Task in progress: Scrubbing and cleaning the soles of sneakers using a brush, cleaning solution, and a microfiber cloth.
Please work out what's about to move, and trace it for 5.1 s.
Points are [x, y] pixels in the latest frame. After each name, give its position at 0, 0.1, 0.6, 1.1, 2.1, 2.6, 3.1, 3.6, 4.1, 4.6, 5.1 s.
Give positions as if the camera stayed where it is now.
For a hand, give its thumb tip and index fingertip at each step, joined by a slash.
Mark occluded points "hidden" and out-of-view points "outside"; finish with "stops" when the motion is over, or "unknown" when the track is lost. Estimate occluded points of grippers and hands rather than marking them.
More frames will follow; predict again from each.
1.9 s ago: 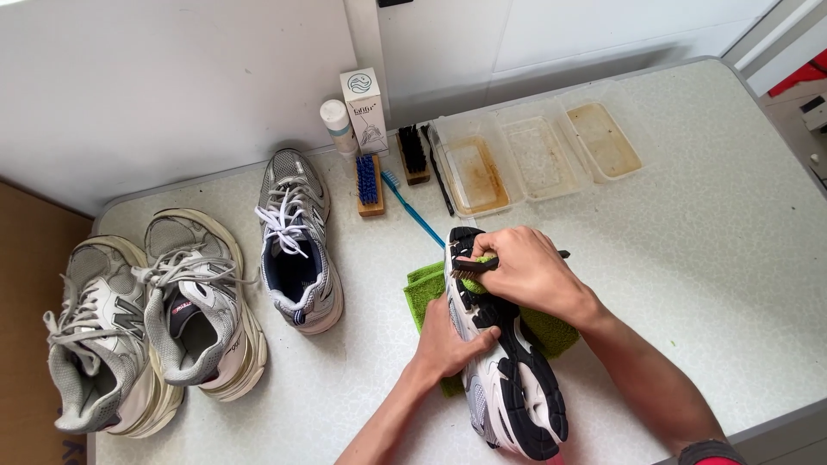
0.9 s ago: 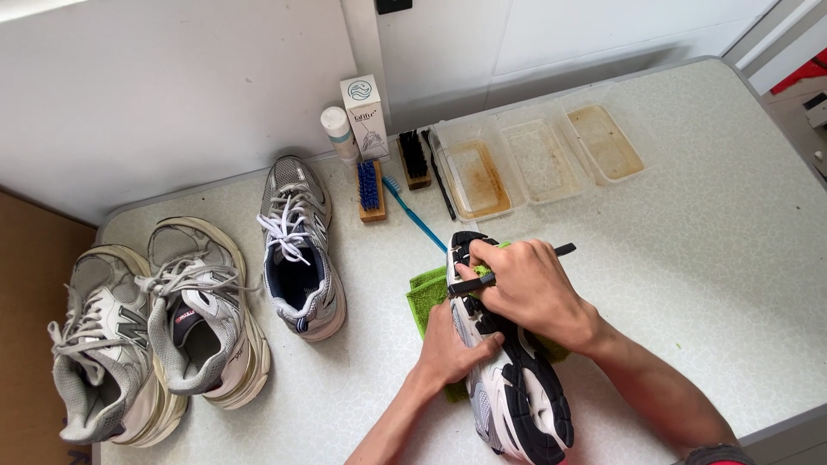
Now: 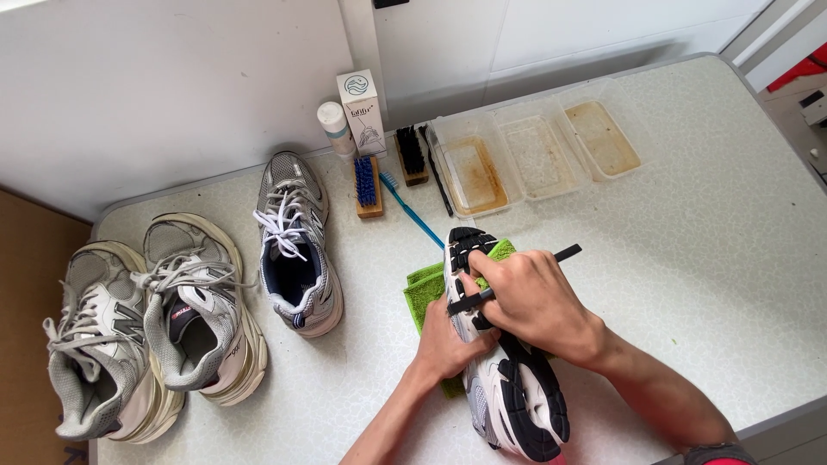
white and gray sneaker with black sole: [505, 349] [506, 349] [506, 344] [505, 344] [506, 345] [504, 343] [505, 342] [508, 340] [458, 319] [474, 319] [479, 322]
thin black long-handled brush: [514, 279] [516, 286] [536, 268] [532, 274] [523, 268] [574, 242] [665, 271] [701, 274] [569, 180] [533, 191] [565, 164]
green microfiber cloth: [486, 310] [487, 308] [497, 314] [496, 312] [492, 309] [527, 305] [544, 291] [541, 297] stops
left hand: [498, 331]/[477, 311] [496, 333]/[472, 313] [503, 330]/[478, 304] [501, 329]/[474, 308] [498, 330]/[482, 306] [500, 332]/[477, 307] [496, 329]/[487, 304] [497, 332]/[488, 293] [439, 311]/[443, 277] [468, 322]/[464, 288] [473, 320]/[472, 290]
right hand: [469, 285]/[484, 282] [473, 293]/[484, 291] [502, 266]/[507, 265] [484, 291]/[491, 278] [477, 291]/[479, 290] [534, 265]/[515, 239] [597, 257]/[630, 226] [638, 279]/[648, 239] [545, 170]/[538, 155] [507, 184]/[506, 170] [545, 152]/[547, 136]

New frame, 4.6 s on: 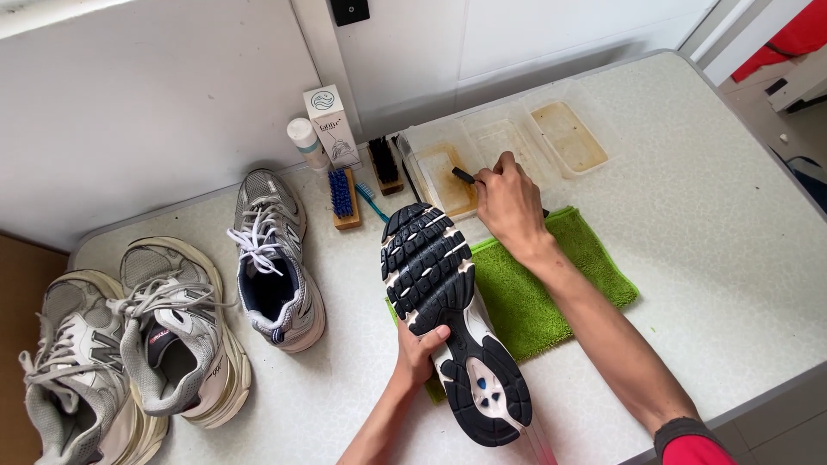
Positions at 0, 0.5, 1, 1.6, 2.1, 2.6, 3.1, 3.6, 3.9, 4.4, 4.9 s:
white and gray sneaker with black sole: [454, 323] [458, 325] [460, 326] [459, 324] [458, 326] [463, 333] stops
thin black long-handled brush: [504, 194] [531, 165] [565, 172] [508, 197] [534, 232] [505, 250] [526, 235] [537, 234] [518, 247] [524, 246] [511, 255]
left hand: [447, 326]/[443, 293] [451, 324]/[450, 294] [452, 329]/[446, 294] [458, 325]/[447, 291] [456, 331]/[441, 290] [459, 338]/[448, 295] [461, 338]/[451, 296] stops
right hand: [478, 188]/[477, 175] [511, 155]/[512, 140] [523, 173]/[524, 153] [491, 208]/[482, 195] [491, 258]/[491, 261] [471, 275]/[482, 285] [505, 259]/[502, 268] [508, 259]/[509, 270] [478, 281]/[482, 282] [483, 278]/[484, 279] [469, 286]/[471, 294]

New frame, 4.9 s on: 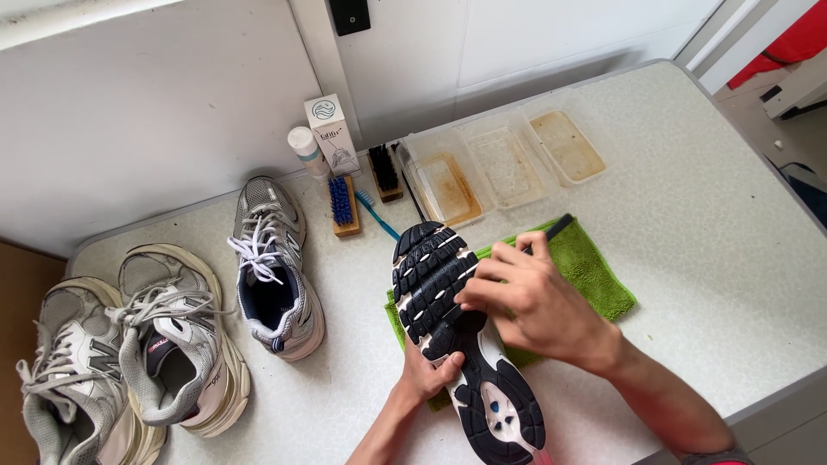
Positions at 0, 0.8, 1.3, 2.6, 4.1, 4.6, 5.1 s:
thin black long-handled brush: [510, 265] [508, 266] [538, 250] [545, 239] [519, 248] [497, 267] [520, 245]
left hand: [462, 352]/[457, 305] [464, 349]/[461, 305] [464, 344]/[457, 299] [466, 348]/[461, 303] [481, 357]/[473, 306] [475, 356]/[472, 303] [476, 346]/[465, 298]
right hand: [468, 295]/[470, 303] [463, 298]/[471, 306] [479, 291]/[484, 283] [496, 273]/[512, 273] [481, 294]/[485, 281] [462, 311]/[485, 307] [478, 279]/[491, 277]

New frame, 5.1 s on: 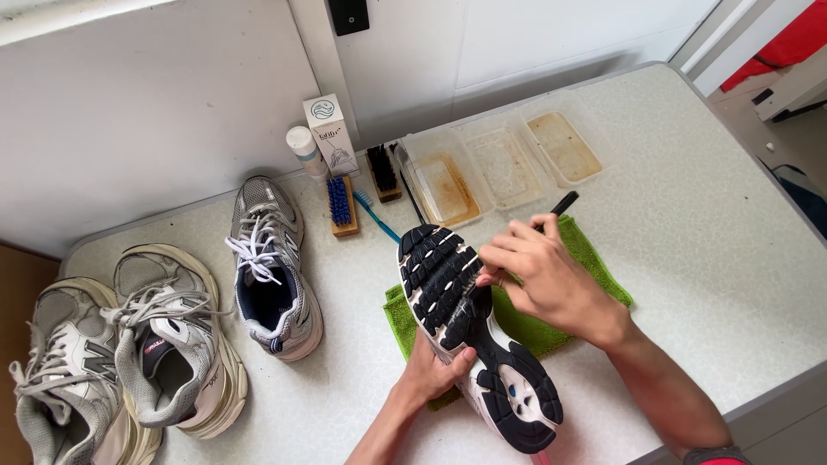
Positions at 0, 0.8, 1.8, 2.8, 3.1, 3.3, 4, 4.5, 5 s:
thin black long-handled brush: [521, 247] [510, 257] [503, 259] [496, 268] [500, 261] [496, 267] [513, 249] [516, 250] [501, 268]
right hand: [478, 280]/[491, 278] [466, 296]/[483, 290] [457, 294]/[481, 297] [450, 305]/[469, 298] [456, 303]/[476, 296] [453, 313]/[477, 304] [468, 297]/[491, 287] [474, 293]/[483, 280] [457, 312]/[471, 303]

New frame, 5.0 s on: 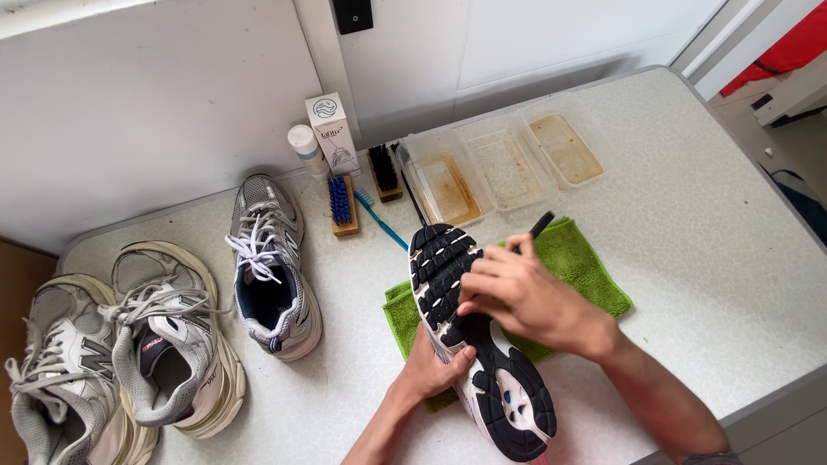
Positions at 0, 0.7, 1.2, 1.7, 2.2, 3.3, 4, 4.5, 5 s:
thin black long-handled brush: [501, 269] [503, 271] [497, 281] [500, 279] [541, 205] [515, 259] [518, 257] [514, 259] [510, 264]
left hand: [475, 346]/[469, 301] [474, 346]/[462, 305] [473, 346]/[467, 319] [481, 349]/[471, 334] [477, 346]/[468, 335] [476, 346]/[472, 305] [479, 345]/[472, 316] stops
right hand: [457, 313]/[471, 304] [460, 302]/[467, 306] [451, 325]/[458, 324] [456, 322]/[473, 310] [510, 215]/[496, 198] [477, 298]/[474, 294] [486, 295]/[472, 292] [476, 299]/[476, 302] [472, 300]/[467, 309]

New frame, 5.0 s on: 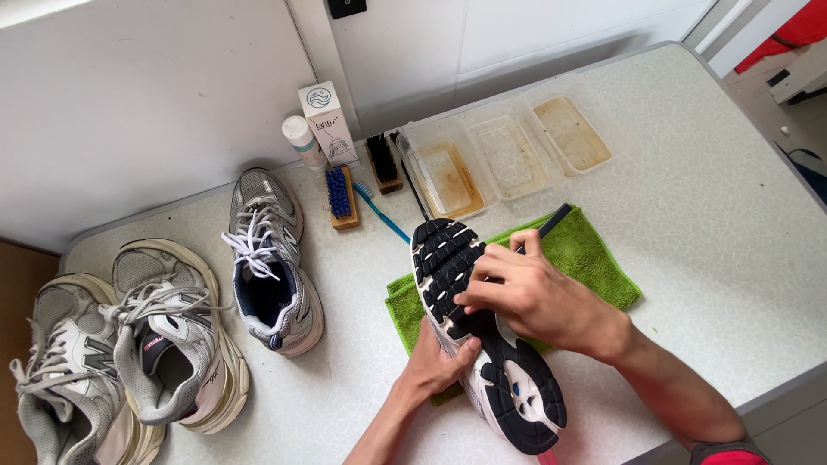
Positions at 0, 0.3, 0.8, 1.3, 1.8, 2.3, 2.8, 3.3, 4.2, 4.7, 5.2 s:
thin black long-handled brush: [512, 258] [507, 261] [506, 266] [500, 275] [499, 272] [500, 265] [508, 267] [506, 265] [507, 267] [507, 266] [524, 252]
left hand: [478, 336]/[472, 307] [477, 340]/[466, 303] [480, 341]/[477, 311] [479, 341]/[475, 319] [478, 340]/[468, 325] [477, 341]/[472, 308] [478, 343]/[473, 320] [479, 341]/[473, 316] [480, 343]/[475, 319] [480, 343]/[473, 312] [481, 346]/[476, 307]
right hand: [472, 296]/[467, 305] [468, 299]/[462, 307] [461, 312]/[464, 313] [449, 321]/[459, 317] [448, 322]/[457, 317] [458, 300]/[466, 306] [461, 307]/[475, 305] [461, 300]/[470, 301] [462, 304]/[472, 303] [462, 303]/[476, 305] [478, 287]/[489, 282]

